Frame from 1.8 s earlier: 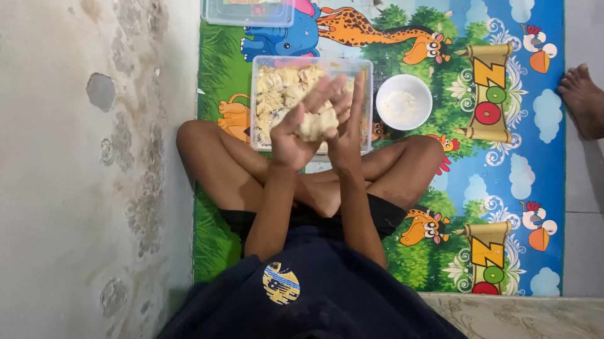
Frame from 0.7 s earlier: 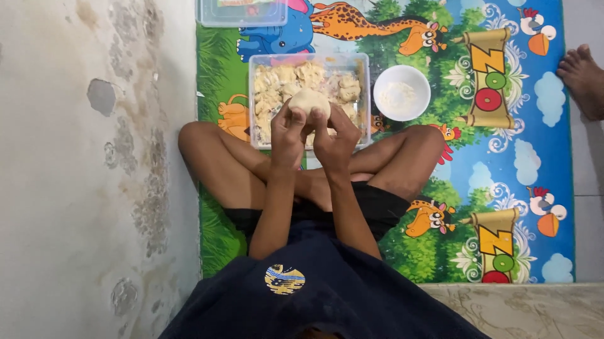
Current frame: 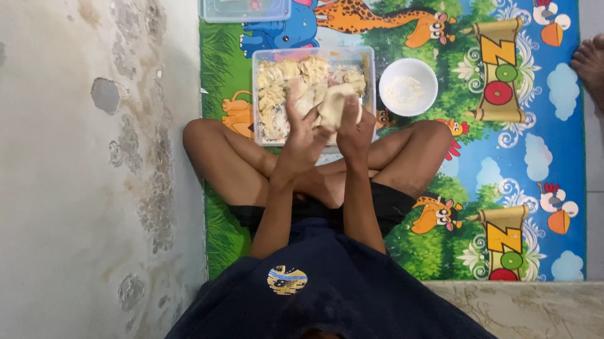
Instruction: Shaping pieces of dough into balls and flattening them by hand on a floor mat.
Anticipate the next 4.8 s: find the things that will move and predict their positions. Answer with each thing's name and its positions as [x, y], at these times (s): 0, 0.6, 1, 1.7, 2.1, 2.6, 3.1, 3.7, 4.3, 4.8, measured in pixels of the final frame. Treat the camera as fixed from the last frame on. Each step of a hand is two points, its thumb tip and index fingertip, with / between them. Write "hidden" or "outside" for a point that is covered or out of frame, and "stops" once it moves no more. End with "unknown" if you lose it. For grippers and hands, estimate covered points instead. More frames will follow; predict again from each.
pale dough piece: [336, 105] [329, 115] [322, 114] [375, 133] [350, 126] [312, 112] [315, 101] [316, 118] [369, 128] [310, 127]
left hand: [332, 127]/[291, 86] [311, 108]/[317, 111] [308, 116]/[305, 105] [320, 134]/[319, 103] [363, 157]/[354, 112] [298, 106]/[307, 83] [280, 76]/[315, 84] [301, 109]/[309, 104] [398, 158]/[366, 93] [318, 121]/[326, 106]
right hand: [359, 101]/[334, 115] [357, 107]/[334, 108] [348, 129]/[320, 96] [417, 118]/[385, 129] [382, 99]/[356, 112] [332, 131]/[323, 107] [310, 110]/[329, 106] [305, 111]/[309, 83] [352, 128]/[353, 119] [331, 122]/[310, 113]

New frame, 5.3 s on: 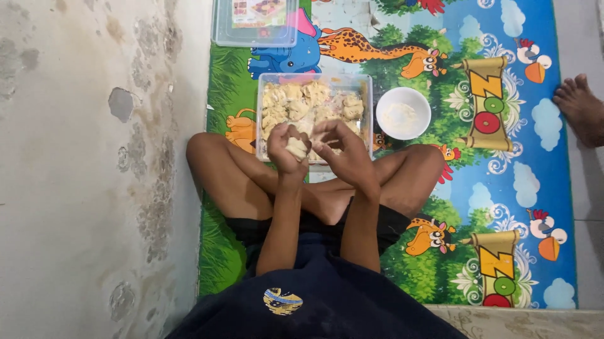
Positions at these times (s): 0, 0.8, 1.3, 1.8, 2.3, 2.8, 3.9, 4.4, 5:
pale dough piece: [297, 146] [356, 141] [368, 144] [329, 116] [311, 121] [334, 136] [344, 126] [332, 139] [336, 124]
left hand: [281, 123]/[284, 138] [312, 135]/[327, 114] [353, 156]/[353, 125] [316, 128]/[323, 112] [314, 117]/[308, 105] [323, 130]/[338, 129] [339, 138]/[339, 108] [322, 126]/[337, 119] [322, 127]/[325, 111]
right hand: [312, 145]/[315, 129] [372, 118]/[369, 122] [406, 125]/[396, 124] [338, 130]/[342, 104] [315, 150]/[328, 109] [331, 134]/[321, 115] [341, 121]/[338, 137] [327, 142]/[318, 135] [334, 124]/[320, 143]

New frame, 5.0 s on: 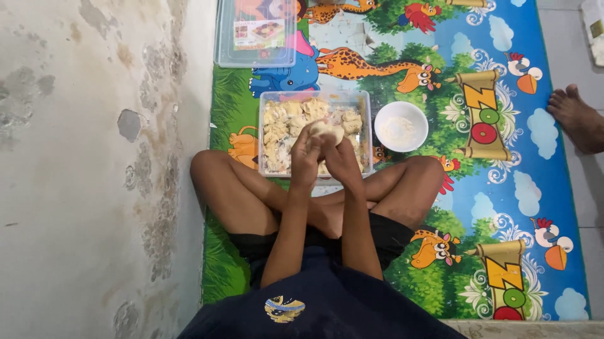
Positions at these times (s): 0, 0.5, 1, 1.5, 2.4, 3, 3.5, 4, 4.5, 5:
pale dough piece: [327, 133] [318, 146] [324, 141] [320, 145] [320, 140] [319, 137] [326, 141] [315, 143] [324, 142] [319, 143]
left hand: [313, 136]/[316, 121] [291, 128]/[314, 144] [307, 125]/[336, 132] [299, 126]/[321, 133] [316, 139]/[316, 124] [303, 136]/[311, 130] [303, 136]/[324, 117] [308, 136]/[314, 132] [298, 132]/[325, 115] [308, 132]/[289, 117]
right hand: [325, 133]/[313, 152] [318, 143]/[313, 119] [317, 139]/[312, 141] [305, 174]/[317, 114] [314, 154]/[316, 126] [310, 152]/[311, 135] [324, 146]/[319, 145] [339, 143]/[311, 141] [319, 139]/[318, 154] [310, 173]/[318, 120]

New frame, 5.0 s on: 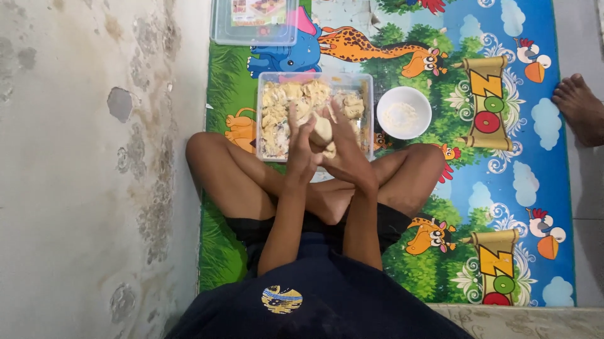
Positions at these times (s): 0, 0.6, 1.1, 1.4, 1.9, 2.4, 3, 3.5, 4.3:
pale dough piece: [321, 133] [320, 130] [320, 135] [320, 133] [313, 141] [345, 131] [354, 140] [338, 129] [316, 134]
left hand: [310, 120]/[291, 104] [316, 131]/[318, 114] [303, 129]/[316, 100] [311, 124]/[326, 125] [279, 117]/[309, 129] [336, 147]/[316, 102] [342, 141]/[329, 107] [347, 136]/[341, 109] [309, 136]/[310, 133]
right hand: [311, 164]/[321, 108] [321, 130]/[316, 118] [324, 124]/[316, 127] [320, 127]/[313, 102] [300, 158]/[311, 107] [338, 123]/[344, 118] [357, 128]/[370, 124] [364, 114]/[354, 102] [316, 137]/[322, 126]

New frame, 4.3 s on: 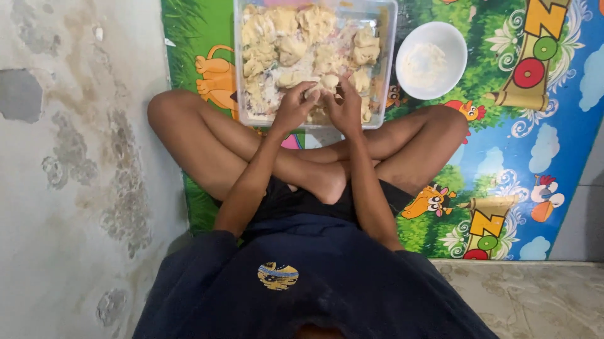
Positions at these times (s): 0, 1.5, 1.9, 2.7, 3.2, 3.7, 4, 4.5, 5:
pale dough piece: [326, 87] [315, 92] [318, 91] [317, 97] [309, 102] [312, 95] [299, 90] [301, 94] [314, 85]
left hand: [317, 92]/[318, 84] [301, 89]/[304, 83] [318, 98]/[309, 79] [318, 100]/[314, 88] [311, 93]/[312, 96] [308, 95]/[306, 74] [282, 78]/[295, 78] [299, 79]/[308, 80] [297, 83]/[306, 77]
right hand: [326, 91]/[333, 74] [307, 103]/[318, 83] [317, 96]/[321, 103] [322, 98]/[323, 116] [319, 93]/[325, 117] [319, 93]/[322, 82] [399, 62]/[405, 53] [406, 83]/[399, 60] [409, 71]/[405, 63]

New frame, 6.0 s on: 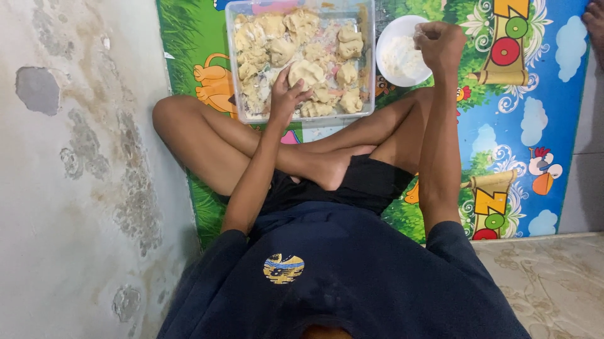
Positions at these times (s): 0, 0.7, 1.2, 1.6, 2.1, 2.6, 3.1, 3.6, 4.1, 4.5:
left hand: [301, 83]/[295, 67] [306, 86]/[297, 64] [295, 82]/[295, 71] [288, 76]/[297, 70] [308, 84]/[301, 69] [302, 78]/[298, 66] [300, 82]/[295, 66] [291, 71]/[300, 73] [294, 79]/[292, 73] [310, 81]/[299, 65]
right hand: [418, 36]/[420, 26] [392, 39]/[393, 33] [316, 59]/[315, 50] [303, 64]/[304, 55] [314, 65]/[304, 60] [308, 68]/[307, 56] [325, 55]/[326, 53] [412, 49]/[416, 44] [303, 83]/[313, 88] [312, 75]/[313, 87]

